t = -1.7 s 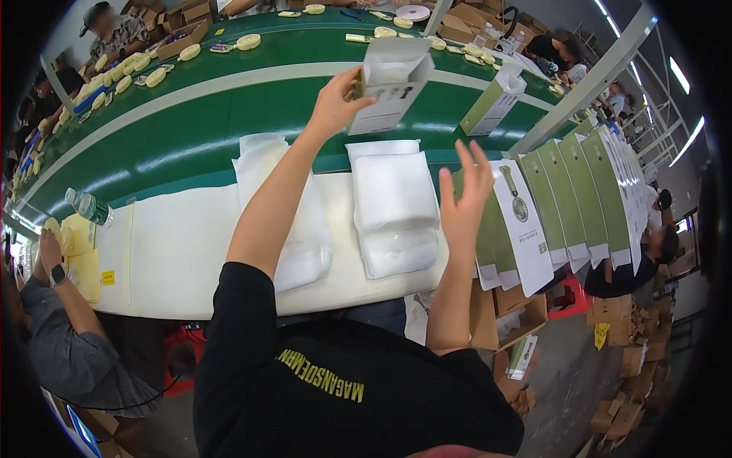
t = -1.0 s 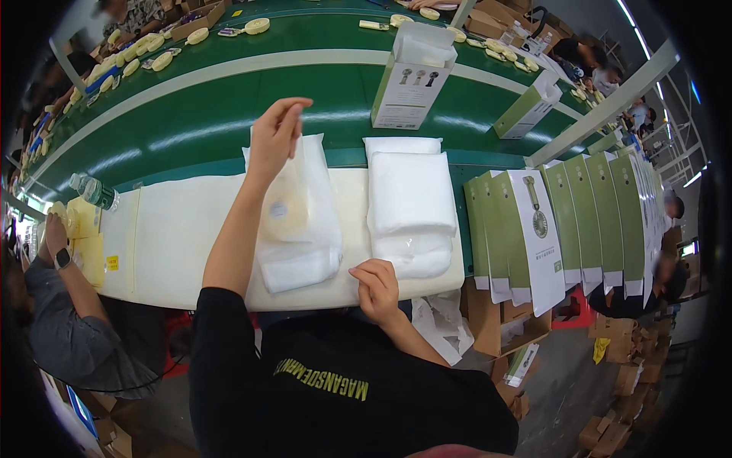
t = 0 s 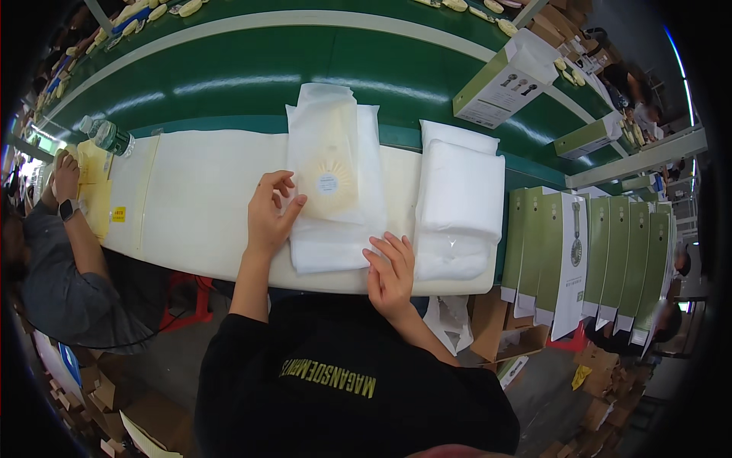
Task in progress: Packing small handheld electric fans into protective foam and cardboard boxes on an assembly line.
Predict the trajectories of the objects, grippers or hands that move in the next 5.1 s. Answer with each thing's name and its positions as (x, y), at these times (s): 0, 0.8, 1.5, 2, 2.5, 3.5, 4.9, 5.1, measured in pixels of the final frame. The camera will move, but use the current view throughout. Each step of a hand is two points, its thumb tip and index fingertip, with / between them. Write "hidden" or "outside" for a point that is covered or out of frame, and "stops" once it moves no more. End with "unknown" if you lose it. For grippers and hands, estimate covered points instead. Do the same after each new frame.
left hand: (301, 193)/(291, 180) (319, 214)/(305, 168) (322, 220)/(306, 166) (323, 216)/(302, 163) (322, 214)/(302, 166) (303, 205)/(297, 192) stops

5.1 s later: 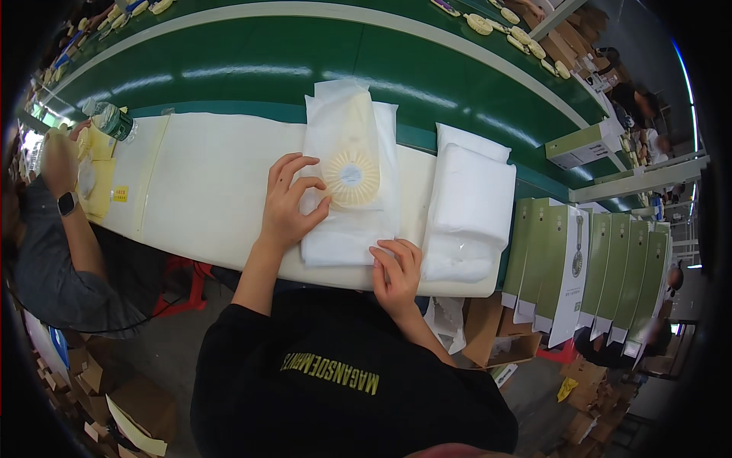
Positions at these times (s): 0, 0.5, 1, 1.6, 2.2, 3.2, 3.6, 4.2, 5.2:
cream handheld fan: hidden (199, 144) (240, 136) (458, 251) (361, 277) (374, 259) (405, 204) (419, 200) (586, 352)
white foam sleeve: hidden hidden hidden hidden (335, 223) (360, 219) (404, 154) (421, 193) (586, 357)
green and white cardboard fan box: (566, 270) (566, 270) (566, 270) (566, 270) (566, 270) (566, 270) (566, 270) (566, 270) (594, 263)
left hand: (322, 200)/(318, 189) (322, 199)/(320, 190) (218, 173)/(199, 156) (365, 278)/(368, 254) (353, 242)/(354, 236) (342, 232)/(346, 229) (393, 267)/(367, 207) (391, 265)/(386, 203) (535, 257)/(580, 253)

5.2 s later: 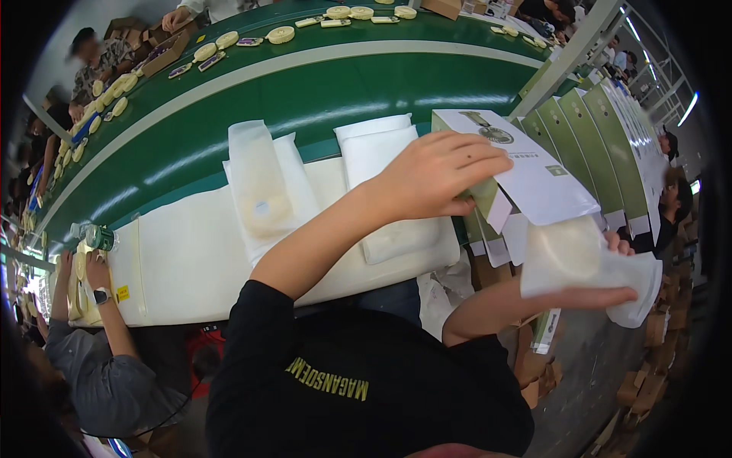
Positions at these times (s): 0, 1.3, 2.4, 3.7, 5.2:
green and white cardboard fan box: (515, 166) (318, 68) stops
left hand: (464, 196)/(503, 167) (231, 204)/(232, 197) (266, 223)/(251, 200) (284, 235)/(262, 198) (282, 236)/(257, 197)
right hand: (628, 273)/(626, 237) (377, 249)/(371, 236) stops

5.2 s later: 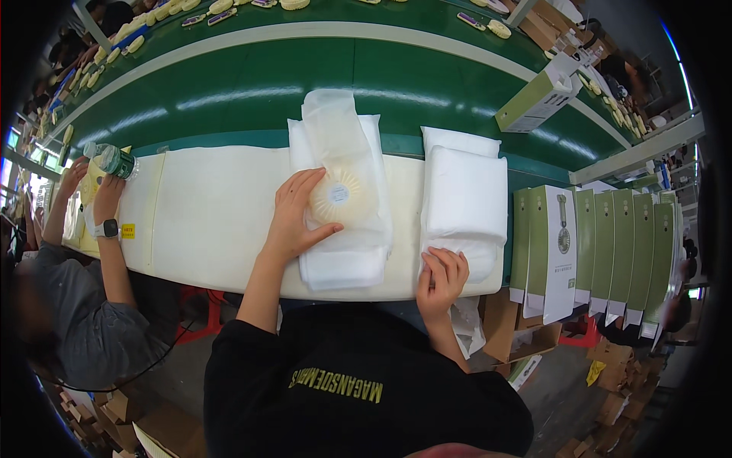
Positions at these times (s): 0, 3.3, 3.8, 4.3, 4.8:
left hand: (338, 225)/(323, 174) (327, 208)/(321, 178) (334, 221)/(322, 176) (340, 227)/(326, 174) (343, 231)/(329, 178)

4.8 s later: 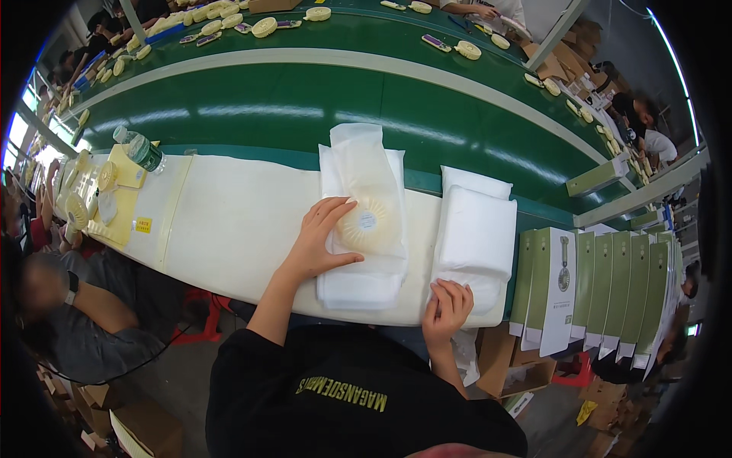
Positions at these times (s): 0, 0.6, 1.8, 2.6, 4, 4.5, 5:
left hand: (359, 256)/(353, 205) (358, 250)/(351, 203) (351, 240)/(353, 211) (350, 234)/(350, 206) (344, 224)/(342, 198) (340, 223)/(340, 203) (222, 233)/(203, 218)
right hand: (435, 296)/(434, 287) (436, 295)/(434, 285) (441, 298)/(438, 289) (442, 294)/(439, 284) outside outside outside

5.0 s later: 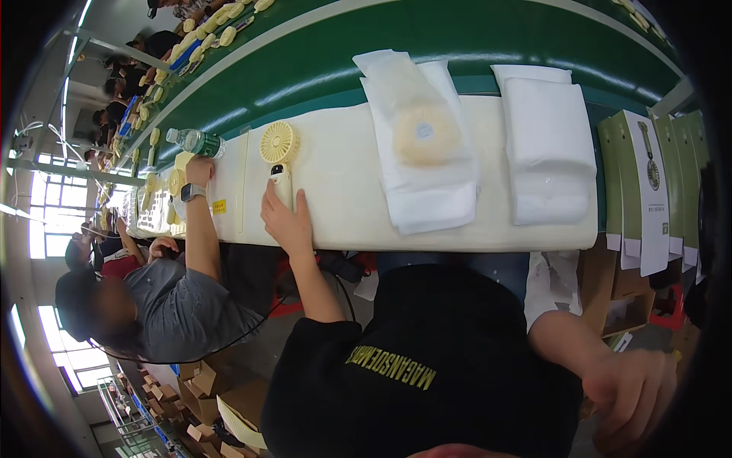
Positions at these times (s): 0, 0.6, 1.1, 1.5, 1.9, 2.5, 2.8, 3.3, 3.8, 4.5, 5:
cream handheld fan: (280, 164) (509, 185) (511, 235) (475, 228) (491, 234) (476, 180) (481, 191) (478, 147) (625, 312) (685, 277) outside
white foam sleeve: hidden hidden (436, 193) (431, 205) (439, 191) (454, 161) (402, 102) (477, 150) (608, 305) (683, 285) outside
green and white cardboard fan box: (644, 189) (644, 189) (644, 189) (644, 189) (644, 189) (644, 189) (644, 189) (644, 189) (644, 189) (675, 189) (514, 6)
left hand: (295, 192)/(272, 183) (430, 220)/(430, 195) (438, 208)/(436, 197) (435, 191)/(434, 186) (433, 190)/(434, 179) (446, 196)/(439, 178) (478, 234)/(456, 183) (469, 207)/(448, 163) (602, 279)/(610, 273) (631, 194)/(667, 178) (508, 6)/outside

